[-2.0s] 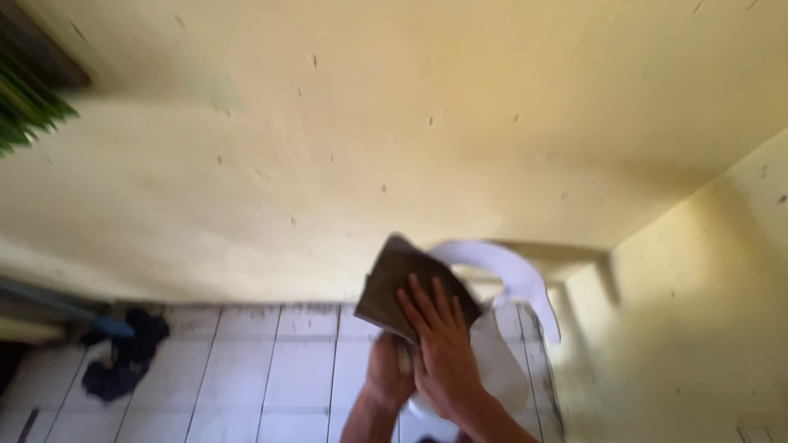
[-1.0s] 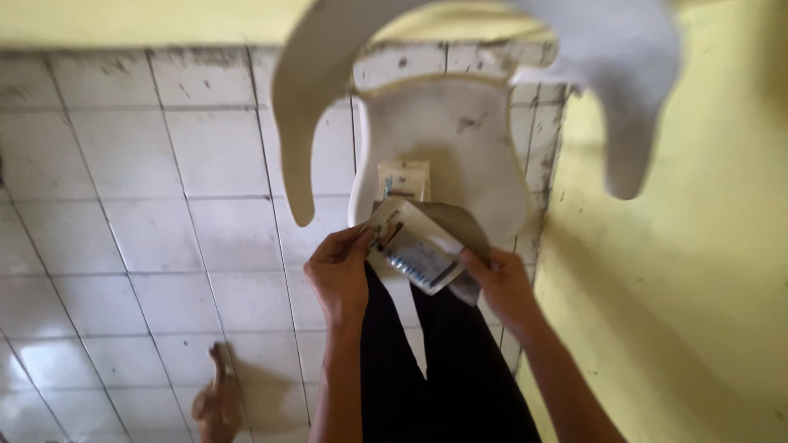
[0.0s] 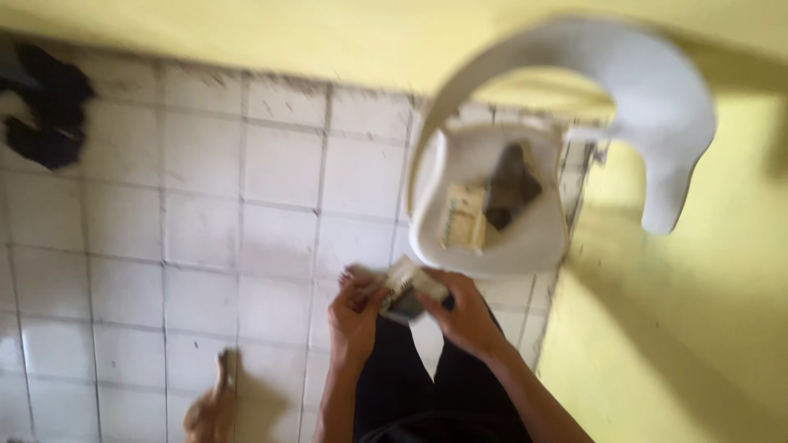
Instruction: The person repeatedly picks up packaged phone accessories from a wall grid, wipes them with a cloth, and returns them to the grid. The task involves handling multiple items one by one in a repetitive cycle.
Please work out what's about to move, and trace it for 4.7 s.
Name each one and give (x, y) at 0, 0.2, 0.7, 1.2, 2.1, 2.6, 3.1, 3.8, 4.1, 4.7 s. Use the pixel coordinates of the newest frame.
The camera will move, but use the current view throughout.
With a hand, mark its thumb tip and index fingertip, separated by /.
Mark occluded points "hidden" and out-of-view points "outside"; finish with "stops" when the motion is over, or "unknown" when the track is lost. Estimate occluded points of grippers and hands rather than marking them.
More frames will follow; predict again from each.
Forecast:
white pouch with silver battery: (408, 292) (361, 318) (80, 375) outside hidden hidden hidden hidden hidden hidden
left hand: (383, 291)/(379, 280) (310, 325)/(307, 301) outside outside unknown
right hand: (421, 294)/(422, 273) (360, 329)/(363, 317) outside outside unknown

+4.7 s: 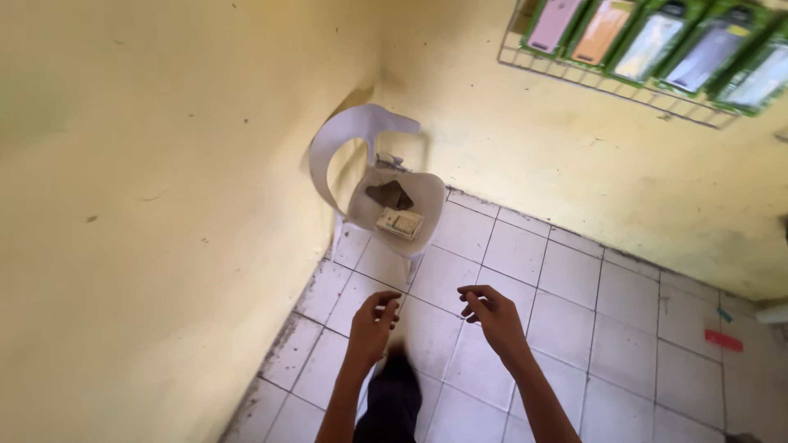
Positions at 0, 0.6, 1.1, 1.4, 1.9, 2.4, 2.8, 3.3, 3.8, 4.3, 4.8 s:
dark brown wiping cloth: (389, 194) (389, 194) (389, 194) (343, 177) (351, 178) (368, 139) (412, 107) (455, 78) (443, 134) (437, 151) (463, 139)
white pouch with yellow-edged battery: (400, 223) (400, 223) (400, 223) (400, 223) (355, 228) (377, 209) (397, 191) (447, 147) (466, 150) (432, 190) (469, 188)
left hand: (394, 304)/(400, 297) (387, 208)/(386, 208) (371, 214)/(351, 220) (368, 221)/(344, 231) (364, 227)/(347, 237) (384, 194)/(369, 198) (422, 180)/(393, 171) (453, 162)/(420, 156) (461, 169)/(415, 167) (404, 214)/(400, 194) (423, 201)/(417, 180)
right hand: (469, 297)/(460, 295) (424, 190)/(420, 193) (372, 199)/(374, 193) (356, 202)/(362, 190) (366, 197)/(364, 194) (394, 177)/(379, 170) (423, 167)/(397, 152) (436, 121)/(413, 109) (431, 161)/(405, 162) (430, 167)/(414, 171) (451, 170)/(417, 159)

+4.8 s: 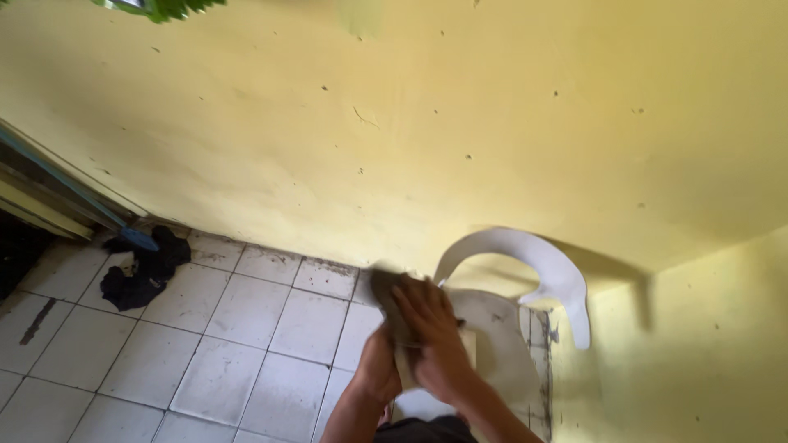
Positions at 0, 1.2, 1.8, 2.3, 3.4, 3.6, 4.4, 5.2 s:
dark brown wiping cloth: (400, 302) (466, 332) (464, 346) stops
white pouch with yellow-edged battery: (405, 359) (442, 348) (411, 355) (233, 346) outside outside outside outside
left hand: (389, 309)/(422, 298) (430, 356)/(427, 346) (403, 359)/(401, 354) (225, 348)/(231, 339) outside outside outside outside
right hand: (409, 322)/(406, 272) (468, 344)/(472, 337) (413, 350)/(410, 349) (258, 332)/(253, 323) outside outside outside outside

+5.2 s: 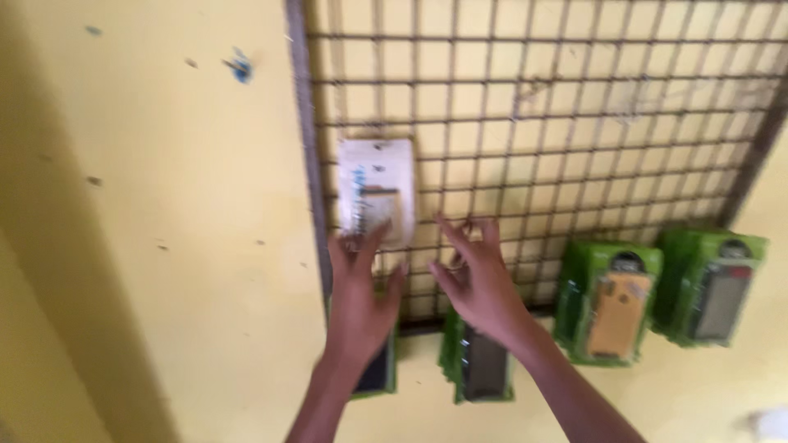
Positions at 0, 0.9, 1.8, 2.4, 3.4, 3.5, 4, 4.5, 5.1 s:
left hand: (400, 269)/(384, 225) outside outside outside outside outside outside outside outside
right hand: (434, 268)/(438, 217) outside outside outside outside outside outside outside outside

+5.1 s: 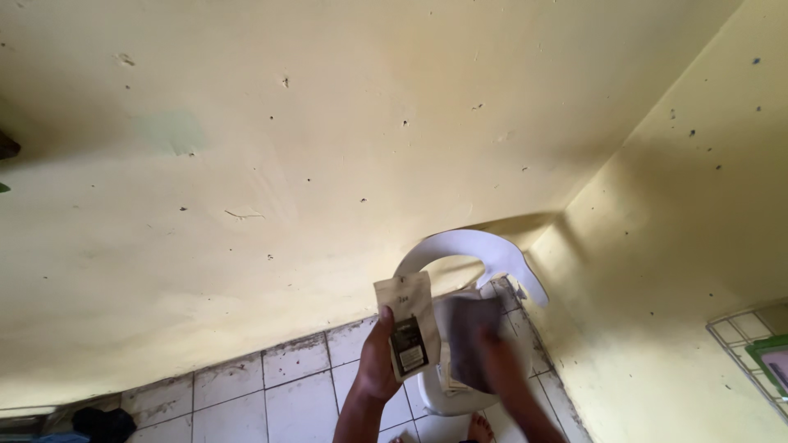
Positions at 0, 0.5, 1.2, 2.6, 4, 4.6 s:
dark brown wiping cloth: (472, 338) (411, 307) (442, 301) (411, 368) (462, 340) (462, 340)
white pouch with black battery: (408, 325) (416, 355) (420, 356) (403, 327) (422, 385) outside
left hand: (382, 309)/(416, 303) (392, 329)/(423, 326) (396, 344)/(413, 332) (377, 339)/(408, 325) (417, 384)/(400, 377) outside
right hand: (476, 328)/(470, 354) (431, 332)/(420, 303) (457, 303)/(448, 288) (406, 404)/(392, 361) (431, 358)/(426, 373) outside

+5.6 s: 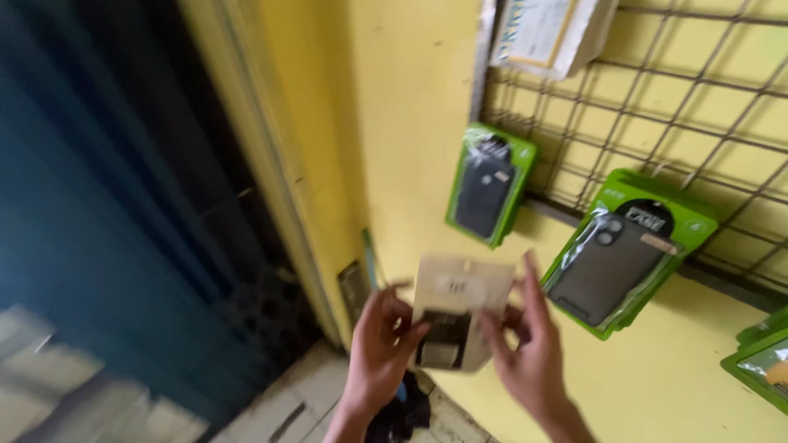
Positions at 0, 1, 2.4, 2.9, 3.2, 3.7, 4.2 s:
white pouch with black battery: (456, 313) outside (605, 19) hidden hidden hidden hidden
left hand: (428, 328)/(411, 284) (531, 2)/outside (533, 290)/(540, 271) outside outside outside outside
right hand: (482, 315)/(518, 263) outside (641, 366)/(658, 336) outside unknown

